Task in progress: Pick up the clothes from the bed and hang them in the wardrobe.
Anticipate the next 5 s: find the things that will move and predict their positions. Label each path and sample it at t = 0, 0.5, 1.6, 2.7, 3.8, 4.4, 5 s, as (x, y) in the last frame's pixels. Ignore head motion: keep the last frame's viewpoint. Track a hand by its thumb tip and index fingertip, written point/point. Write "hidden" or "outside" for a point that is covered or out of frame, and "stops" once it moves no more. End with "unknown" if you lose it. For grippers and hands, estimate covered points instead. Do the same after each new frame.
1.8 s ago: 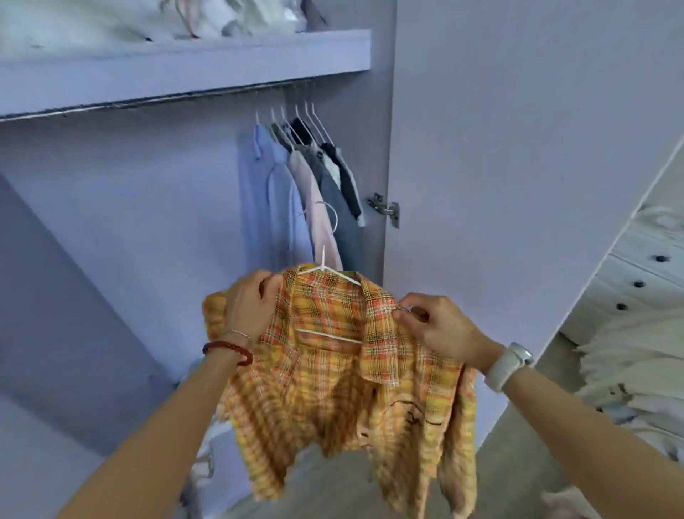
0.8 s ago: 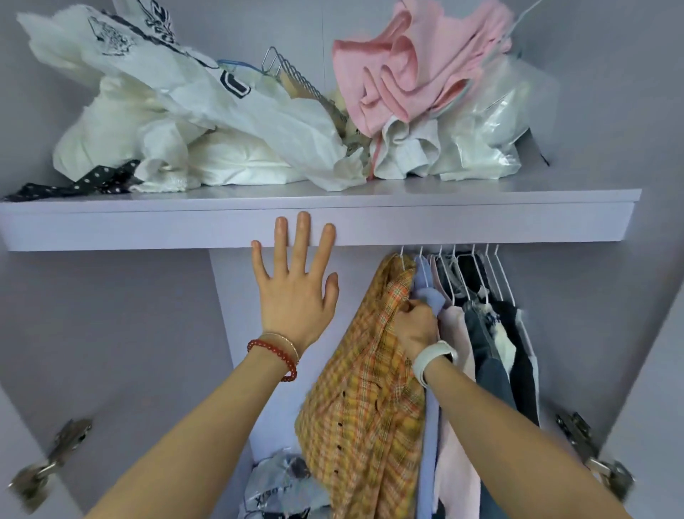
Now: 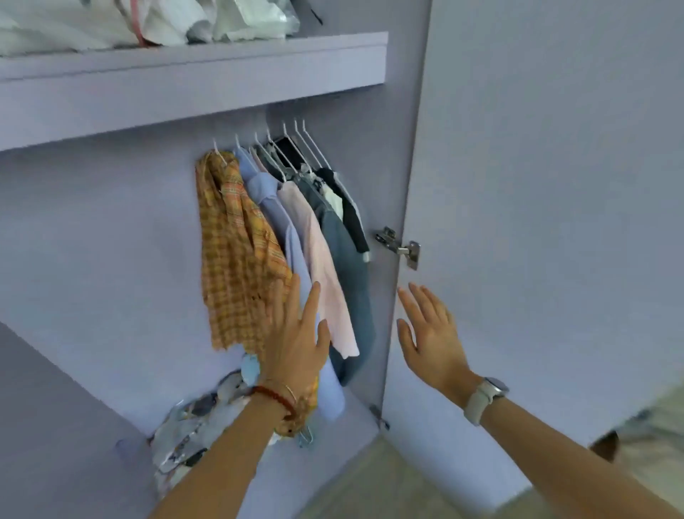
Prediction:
grey lettered sweater on purple hanger: hidden outside outside outside outside (283, 497) (242, 362)
left hand: (323, 320)/(315, 286) outside outside outside outside (192, 393)/(192, 409) (107, 228)/(86, 177)
right hand: (400, 315)/(401, 294) outside outside outside outside (372, 377)/(371, 376) (259, 246)/(263, 265)

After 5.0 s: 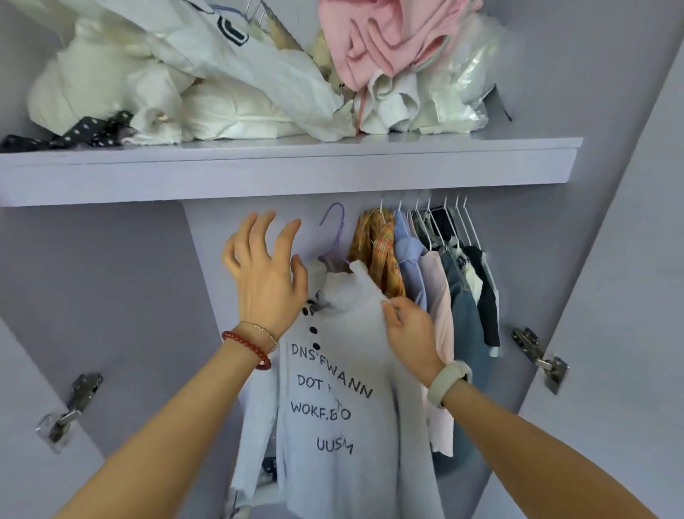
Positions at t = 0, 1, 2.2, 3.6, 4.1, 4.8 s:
grey lettered sweater on purple hanger: (337, 396) (364, 310) stops
left hand: (290, 256)/(292, 220) (312, 257)/(309, 212) unknown
right hand: (385, 301)/(384, 318) (383, 292)/(391, 269) unknown

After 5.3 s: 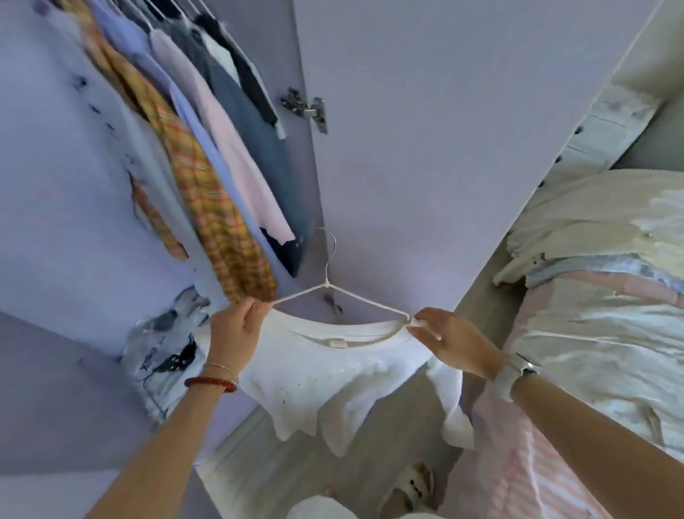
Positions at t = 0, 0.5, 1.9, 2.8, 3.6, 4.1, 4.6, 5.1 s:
white long-sleeved top on hanger: (326, 375) (170, 324) (95, 166) stops
white T-shirt with pink paw prints on hanger: (609, 353) (609, 353) (609, 353) (609, 353) (609, 353) (632, 390) (683, 402) (630, 395)
left hand: (266, 300)/(264, 317) (7, 227)/outside outside (566, 333)/(574, 307) (683, 424)/outside (683, 408)/(681, 398) outside outside
right hand: (408, 322)/(410, 322) (191, 222)/(207, 223) (82, 102)/(82, 79) (624, 386)/(634, 366) outside outside outside outside

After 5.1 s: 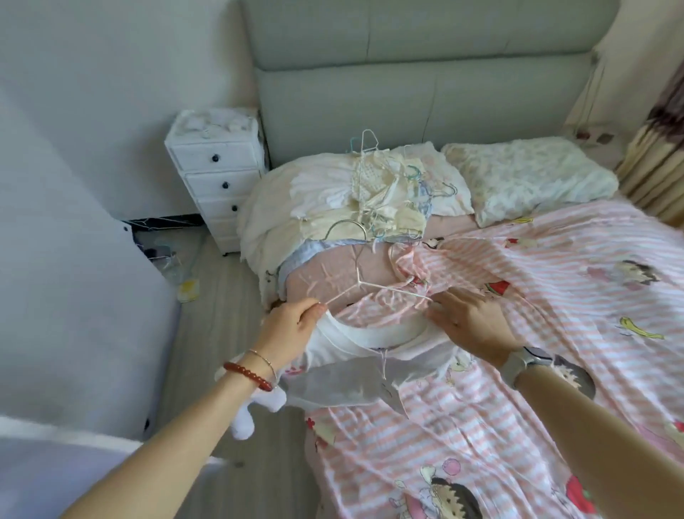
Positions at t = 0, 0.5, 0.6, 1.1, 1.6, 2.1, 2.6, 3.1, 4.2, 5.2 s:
white T-shirt with pink paw prints on hanger: (358, 369) outside outside outside hidden hidden hidden hidden hidden hidden
left hand: (324, 303)/(320, 318) outside outside unknown
right hand: (429, 303)/(435, 306) outside/(191, 516) outside unknown

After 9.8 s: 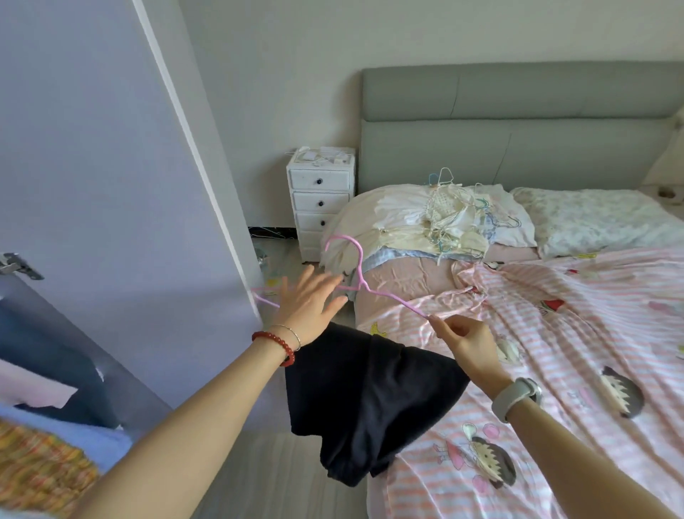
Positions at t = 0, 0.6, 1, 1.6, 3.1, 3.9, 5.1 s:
black trousers on pink hanger: (369, 391) (287, 424) outside outside hidden hidden hidden
left hand: (342, 293)/(339, 273) (194, 340)/(191, 355) outside unknown
right hand: (427, 312)/(444, 342) (316, 327)/(328, 341) outside/(15, 405) outside (471, 447)/(474, 423) outside outside

